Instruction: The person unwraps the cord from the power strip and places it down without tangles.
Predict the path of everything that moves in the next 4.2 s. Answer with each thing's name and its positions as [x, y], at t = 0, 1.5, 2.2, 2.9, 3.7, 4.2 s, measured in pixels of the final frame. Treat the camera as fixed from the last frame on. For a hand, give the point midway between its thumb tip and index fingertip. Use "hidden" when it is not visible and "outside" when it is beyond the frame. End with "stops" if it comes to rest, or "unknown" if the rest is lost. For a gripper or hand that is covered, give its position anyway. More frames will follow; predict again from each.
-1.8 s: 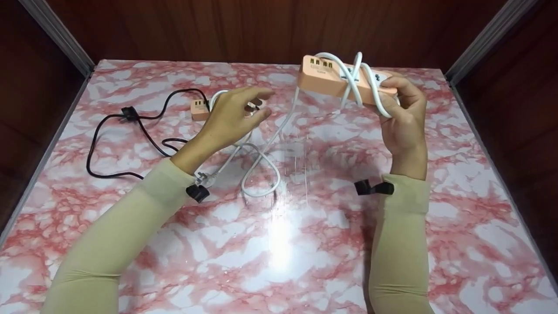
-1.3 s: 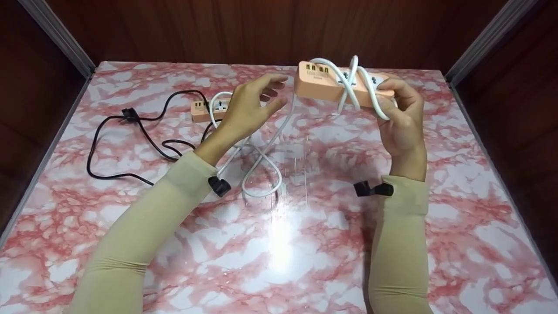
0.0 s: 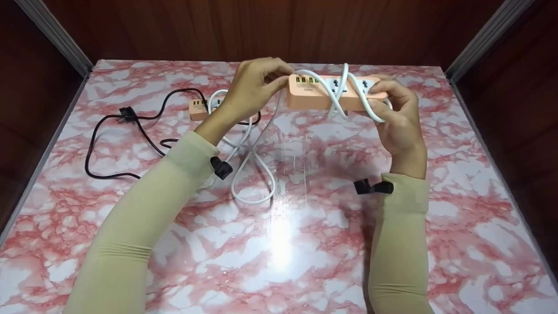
peach power strip with white cord: [338, 92] [346, 79] [350, 76] [347, 79] [345, 84] [347, 84]
left hand: [298, 76] [307, 97] [302, 130] [303, 131] [294, 102] [291, 77]
right hand: [372, 96] [377, 83] [384, 83] [383, 87] [381, 91] [382, 91]

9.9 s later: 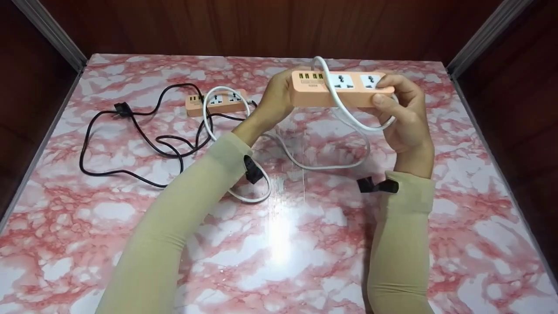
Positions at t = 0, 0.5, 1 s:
peach power strip with white cord: [343, 89] [348, 89] [357, 77]
left hand: [320, 80] [304, 61] [286, 61]
right hand: [378, 91] [382, 91] [387, 84]

